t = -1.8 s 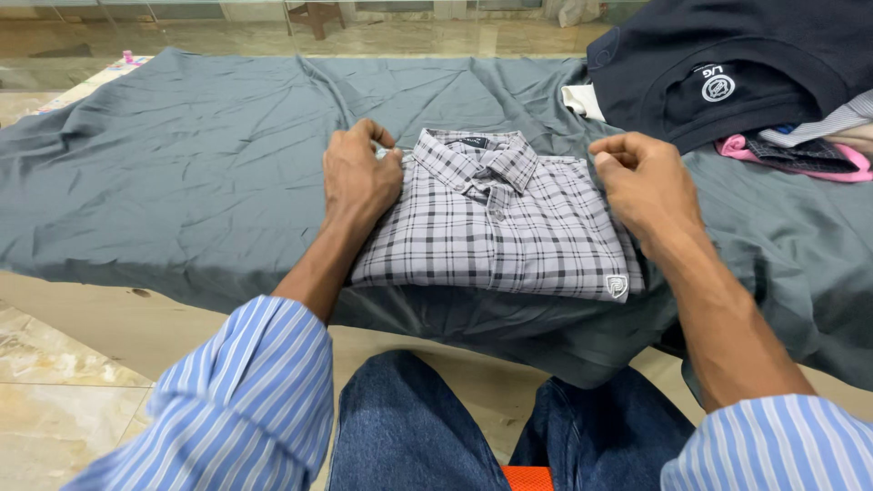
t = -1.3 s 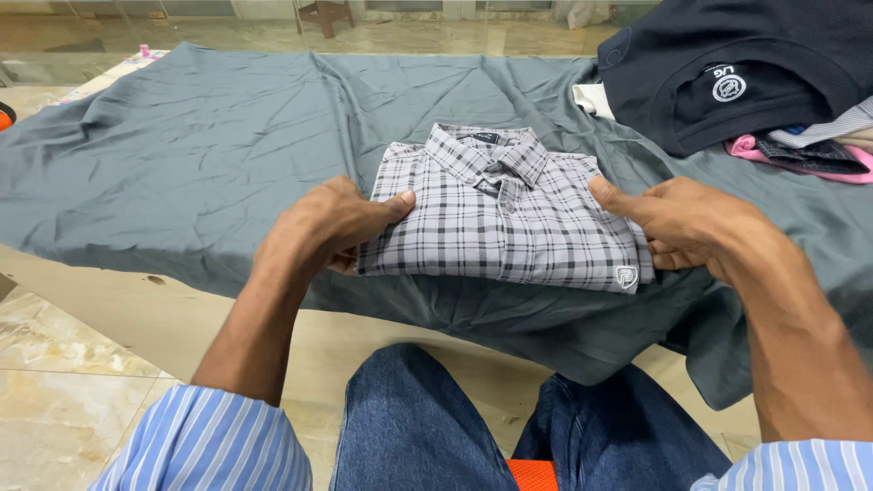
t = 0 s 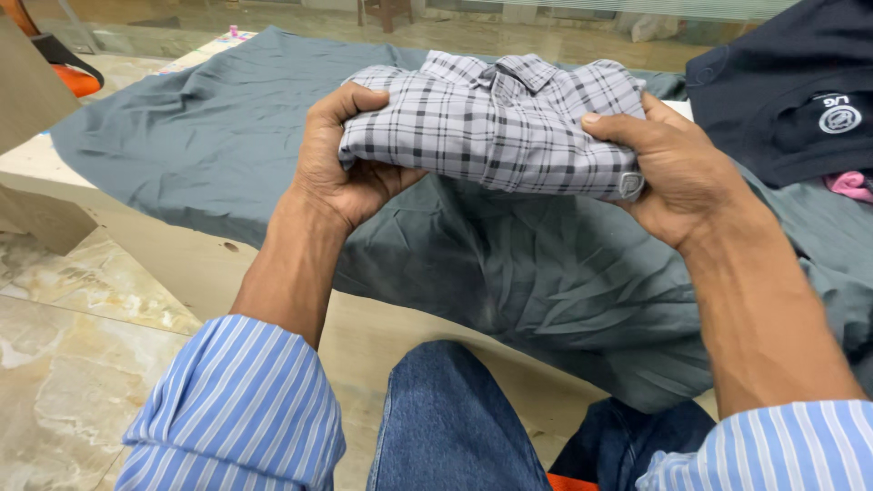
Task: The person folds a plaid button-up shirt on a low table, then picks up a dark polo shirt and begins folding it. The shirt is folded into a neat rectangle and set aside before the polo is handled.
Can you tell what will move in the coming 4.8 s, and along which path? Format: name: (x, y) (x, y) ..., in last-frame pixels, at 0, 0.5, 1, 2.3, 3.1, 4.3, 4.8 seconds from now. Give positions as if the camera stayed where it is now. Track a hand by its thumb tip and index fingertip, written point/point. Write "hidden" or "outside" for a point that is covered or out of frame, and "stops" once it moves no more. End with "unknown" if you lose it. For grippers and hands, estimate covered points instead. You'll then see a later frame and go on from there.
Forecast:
gray plaid button-up shirt: (494, 131) (337, 51) (315, 140) (324, 130) stops
left hand: (373, 93)/(409, 100) (216, 26)/(268, 24) (249, 139)/(206, 131) (253, 130)/(218, 111) (638, 166)/(613, 130) (633, 185)/(610, 162) (636, 185)/(615, 161)
right hand: (593, 120)/(588, 93) (435, 51)/(450, 8) (385, 170)/(423, 140) (456, 166)/(461, 150) (714, 172)/(714, 173) (713, 172)/(719, 165) (798, 126)/(807, 123)

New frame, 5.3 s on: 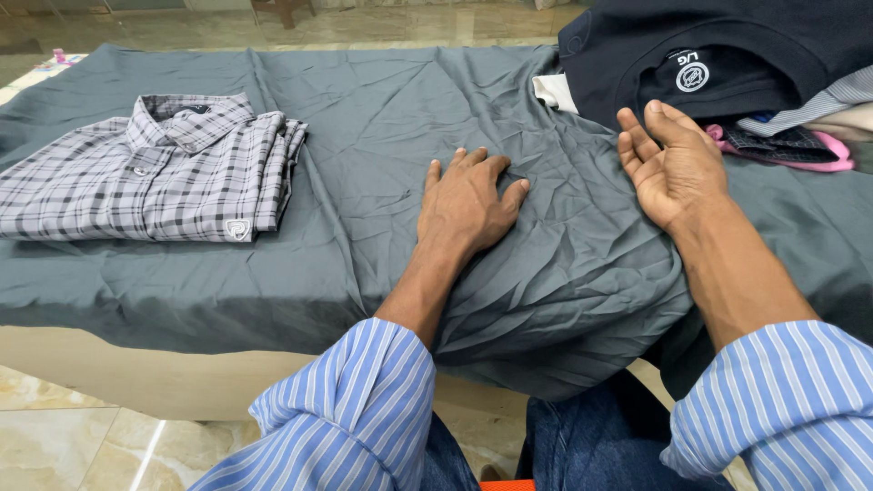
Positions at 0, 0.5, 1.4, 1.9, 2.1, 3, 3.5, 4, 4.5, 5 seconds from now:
dark navy polo shirt: (709, 57) (719, 52) (756, 174) (746, 177) (744, 174) (733, 188) (689, 224) (568, 173) (569, 301) (588, 311)
left hand: (524, 184)/(502, 162) (520, 183)/(498, 159) (591, 200)/(556, 145) (548, 141)/(505, 144) (526, 151)/(496, 158) (470, 66)/(502, 42) (427, 67)/outside outside (275, 171)/(271, 171) (291, 142)/(303, 144)
right hand: (655, 106)/(655, 104) (632, 85)/(644, 76) (516, 261)/(519, 234) (519, 253)/(510, 184) (528, 255)/(517, 173) (600, 187)/(636, 133) (681, 183)/(696, 132) (840, 153)/(820, 115) (728, 239)/(669, 212) (597, 405)/(544, 411)

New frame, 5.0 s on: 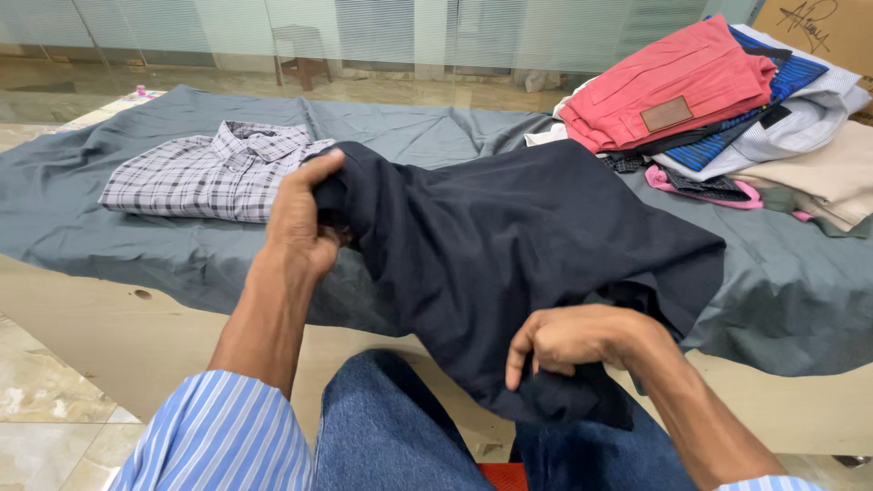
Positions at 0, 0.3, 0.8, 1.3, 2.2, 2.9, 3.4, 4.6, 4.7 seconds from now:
dark navy polo shirt: (532, 259) (553, 245) (562, 229) (564, 259) (534, 234) (522, 227) (552, 263) (535, 197) (544, 184)
left hand: (335, 158)/(341, 162) (414, 229)/(435, 217) (501, 298)/(510, 296) (462, 228)/(488, 198) (434, 54)/(441, 78) (397, 42)/(399, 71) (451, 159)/(438, 102) (355, 115)/(371, 146) (369, 95)/(397, 127)
right hand: (557, 376)/(516, 389) (505, 370)/(478, 347) (526, 208)/(514, 213) (540, 192)/(528, 213) (592, 205)/(585, 211) (548, 219)/(537, 231) (603, 235)/(608, 191) (677, 154)/(615, 179) (685, 131)/(639, 143)

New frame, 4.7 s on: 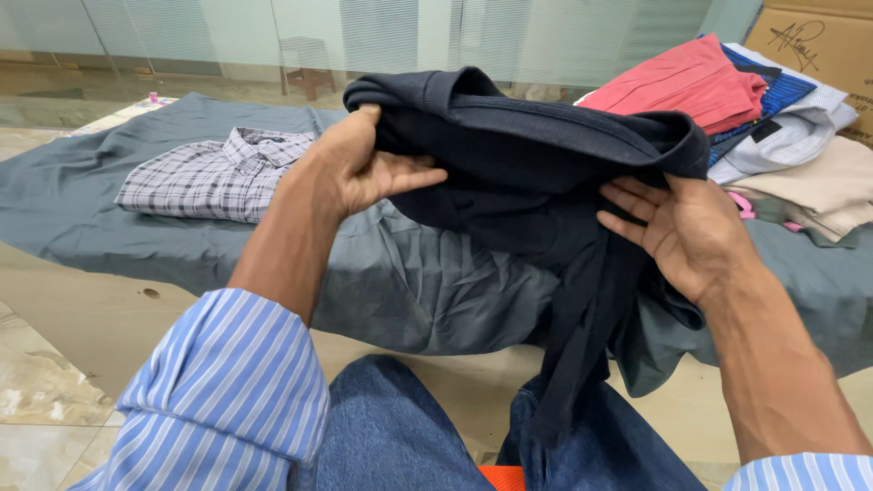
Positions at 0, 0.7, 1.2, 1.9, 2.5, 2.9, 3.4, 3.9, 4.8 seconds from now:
dark navy polo shirt: (539, 191) (584, 95) (601, 68) (512, 262) (513, 276) (486, 256) (493, 261) (502, 263) (466, 265)
left hand: (375, 104)/(400, 134) outside outside (375, 141)/(360, 132) (399, 176)/(392, 203) (426, 162)/(400, 88) (451, 233)/(427, 212) (387, 193)/(377, 195) (491, 157)/(498, 178)
right hand: (669, 144)/(627, 154) (795, 22)/outside outside (624, 198)/(627, 173) (622, 183)/(626, 196) (554, 186)/(580, 120) (597, 241)/(643, 230) (684, 198)/(686, 220) (512, 245)/(500, 253)

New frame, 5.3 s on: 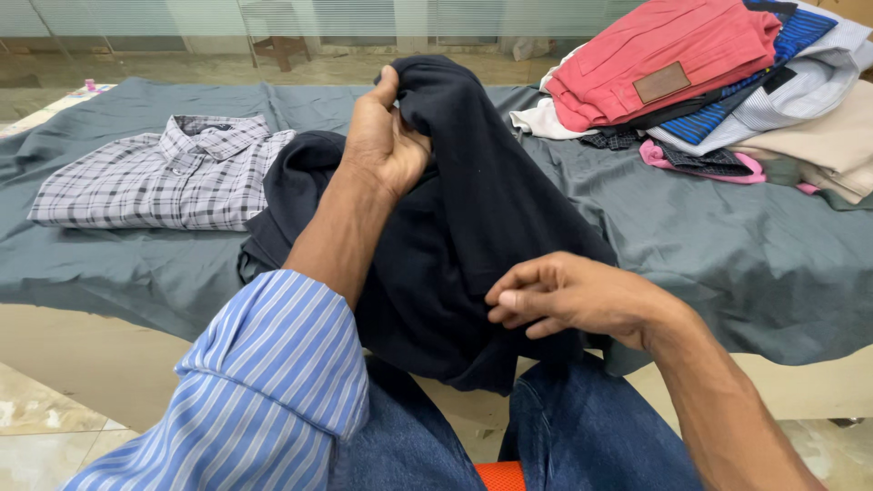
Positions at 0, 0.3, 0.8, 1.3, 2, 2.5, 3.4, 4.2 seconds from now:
dark navy polo shirt: (450, 239) (433, 243) (418, 246) (406, 251) (429, 235) (433, 253) (476, 298) (526, 360)
left hand: (384, 70)/(426, 71) (301, 81)/(332, 66) (385, 103)/(406, 154) (351, 124)/(375, 126) (254, 60)/(277, 46) (333, 103)/(323, 136) (368, 243)/(327, 247) (331, 230)/(328, 273)
right hand: (502, 302)/(488, 309) (542, 259)/(564, 254) (522, 261)/(531, 266) (481, 281)/(514, 293) (523, 300)/(528, 291) (520, 291)/(531, 261) (602, 231)/(580, 216) (657, 226)/(637, 213)

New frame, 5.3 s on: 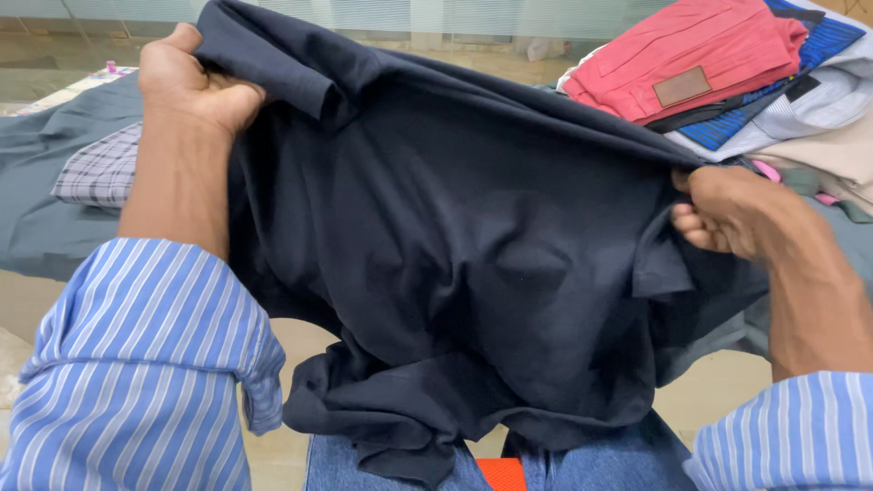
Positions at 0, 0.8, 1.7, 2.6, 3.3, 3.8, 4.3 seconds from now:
dark navy polo shirt: (464, 245) (452, 266) (467, 269) (445, 242) (454, 253) (454, 262) (450, 262)
left hand: (192, 21)/(244, 2) (228, 111)/(278, 107) (271, 61)/(300, 82) (188, 10)/(235, 18) (191, 134)/(185, 149) (224, 149)/(244, 150) (251, 194)/(225, 177)
right hand: (671, 177)/(667, 207) (593, 182)/(651, 140) (666, 143)/(636, 141) unknown

